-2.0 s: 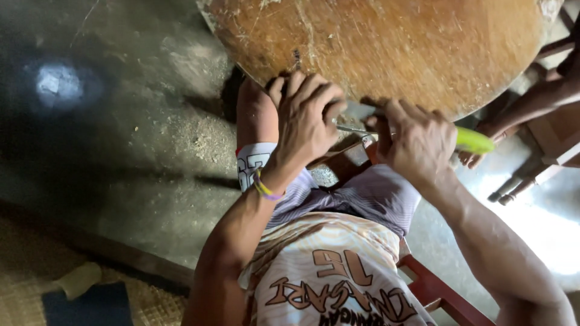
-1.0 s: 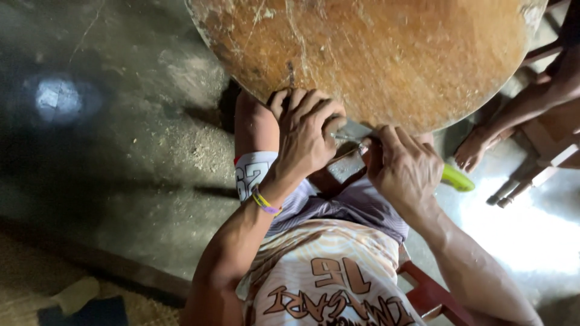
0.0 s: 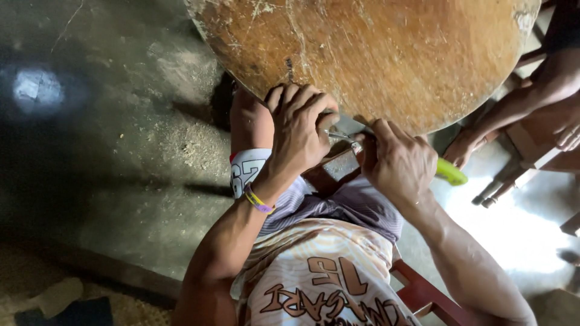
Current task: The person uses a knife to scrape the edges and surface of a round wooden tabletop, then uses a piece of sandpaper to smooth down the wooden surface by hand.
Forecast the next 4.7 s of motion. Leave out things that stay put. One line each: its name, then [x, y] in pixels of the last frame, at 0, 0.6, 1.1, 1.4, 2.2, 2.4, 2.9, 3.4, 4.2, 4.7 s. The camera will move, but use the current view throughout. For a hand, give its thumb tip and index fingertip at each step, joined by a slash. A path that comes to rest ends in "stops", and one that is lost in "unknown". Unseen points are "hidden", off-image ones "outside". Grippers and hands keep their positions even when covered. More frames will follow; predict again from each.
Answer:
knife with lime green handle: [391, 145] [380, 161] [474, 174] [432, 169] [415, 161] [412, 162] [427, 158] [459, 165] outside outside
left hand: [342, 114]/[332, 114] [342, 131]/[336, 124] [391, 195]/[382, 132] [396, 185]/[412, 122] [423, 146]/[449, 94] [401, 90]/[431, 33] [471, 75]/[486, 23] outside [317, 27]/[316, 22] [318, 21]/[311, 25]
right hand: [362, 137]/[374, 136] [373, 156]/[385, 160] [523, 165]/[466, 164] [477, 159]/[435, 155] [446, 143]/[415, 146] [441, 143]/[413, 147] [450, 139]/[429, 145] [495, 156]/[449, 152] [436, 81]/[442, 20] [387, 59]/[382, 4]

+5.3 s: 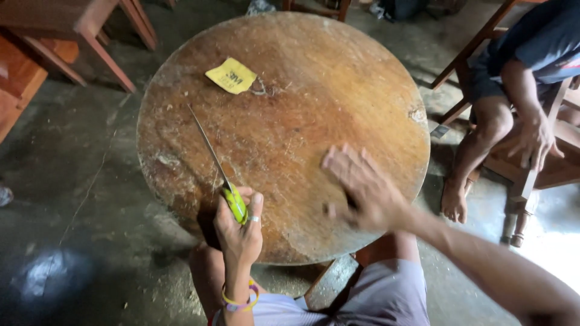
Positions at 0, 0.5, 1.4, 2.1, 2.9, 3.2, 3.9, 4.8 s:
knife with lime green handle: [222, 175] [226, 188] [201, 231] [194, 221] [186, 173] [188, 173] [184, 173] [162, 125]
yellow sandpaper piece: [231, 76] [231, 76] [231, 76] hidden hidden hidden hidden [367, 168]
left hand: [257, 196]/[250, 194] [260, 195]/[253, 190] [211, 256]/[184, 264] [180, 241]/[163, 260] [188, 168]/[182, 173] [192, 160]/[180, 178] [206, 178]/[177, 177] [294, 239]/[264, 198]
right hand: [329, 210]/[326, 158] [352, 198]/[358, 147] [310, 189]/[301, 157] [276, 174]/[273, 167] unknown

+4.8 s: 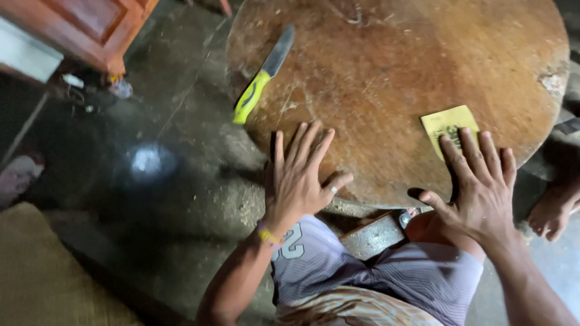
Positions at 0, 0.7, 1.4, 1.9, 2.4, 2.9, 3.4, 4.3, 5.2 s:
yellow sandpaper piece: [452, 131] [423, 124] outside [426, 12] outside outside [418, 59] [406, 51] outside
left hand: [347, 172]/[328, 127] [304, 136]/[299, 98] outside outside outside outside outside outside outside
right hand: [421, 194]/[444, 138] [365, 173]/[403, 129] [398, 68]/[406, 23] [388, 93]/[410, 45] [374, 36]/outside [373, 86]/[399, 39] [383, 127]/[412, 74] [380, 117]/[400, 66] [369, 2]/outside

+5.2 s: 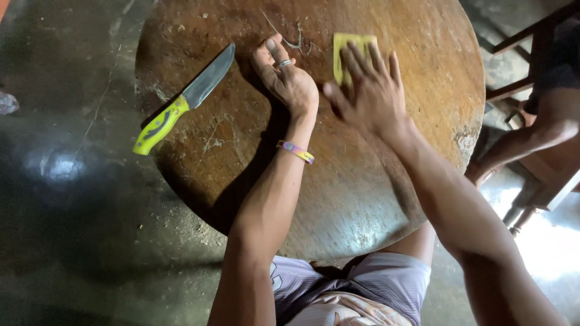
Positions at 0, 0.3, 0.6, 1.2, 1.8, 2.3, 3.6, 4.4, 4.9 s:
yellow sandpaper piece: [355, 59] [367, 115] [349, 52] [355, 59] [375, 88] [402, 74] hidden [399, 28] [405, 68]
left hand: [269, 45]/[281, 40] [272, 44]/[281, 39] [272, 43]/[284, 40] [267, 43]/[279, 38] [277, 39]/[287, 40] [291, 37]/[289, 36] [286, 40]/[291, 35] [288, 38]/[293, 40] [288, 35]/[293, 39]
right hand: [329, 85]/[346, 46] [337, 151]/[355, 105] [327, 77]/[339, 42] [323, 98]/[342, 52] [356, 143]/[365, 90] [356, 119]/[387, 66] outside [360, 57]/[387, 15] [364, 109]/[393, 64]

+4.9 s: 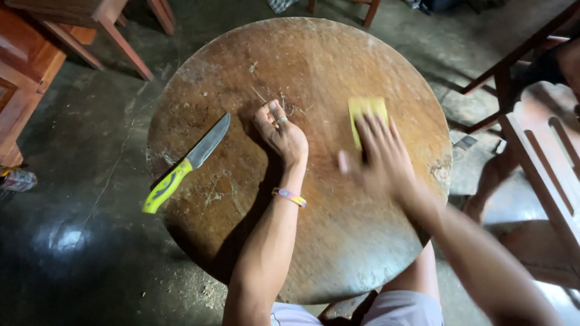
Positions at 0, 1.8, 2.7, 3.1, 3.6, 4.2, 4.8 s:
yellow sandpaper piece: [368, 120] hidden [415, 72] [445, 187] [423, 78] [425, 109] [448, 175]
left hand: [271, 105]/[276, 106] [274, 104]/[278, 104] [286, 100]/[289, 102] [285, 100]/[284, 103] [283, 98]/[284, 101] [286, 97]/[286, 98] [288, 100]/[286, 103]
right hand: [340, 156]/[359, 117] [343, 56]/[364, 72] [382, 94]/[404, 64] [396, 224]/[431, 175] [386, 105]/[416, 72] [388, 146]/[416, 102] [398, 207]/[438, 163]

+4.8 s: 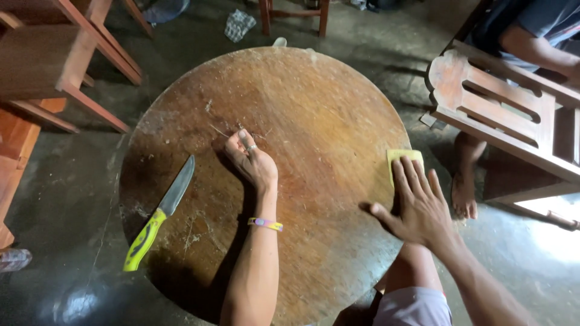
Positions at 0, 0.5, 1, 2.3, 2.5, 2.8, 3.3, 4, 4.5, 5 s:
yellow sandpaper piece: [405, 170] [311, 69] [377, 125] [262, 53] [292, 60] [367, 119] [324, 175] [274, 75] [356, 242] [256, 69]
left hand: [243, 132]/[244, 134] [241, 131]/[244, 132] [243, 132]/[245, 134] [227, 140]/[232, 135] [229, 141]/[233, 135] [228, 139]/[235, 136] [229, 138]/[234, 135] [232, 141]/[237, 135] [234, 141]/[236, 138] [225, 140]/[231, 135]
right hand: [367, 210]/[395, 160] [274, 105]/[299, 65] [328, 148]/[366, 116] [225, 72]/[257, 45] [254, 77]/[289, 50] [329, 150]/[359, 113] [301, 230]/[315, 170] [247, 108]/[267, 68] [338, 314]/[343, 236] [232, 94]/[249, 66]

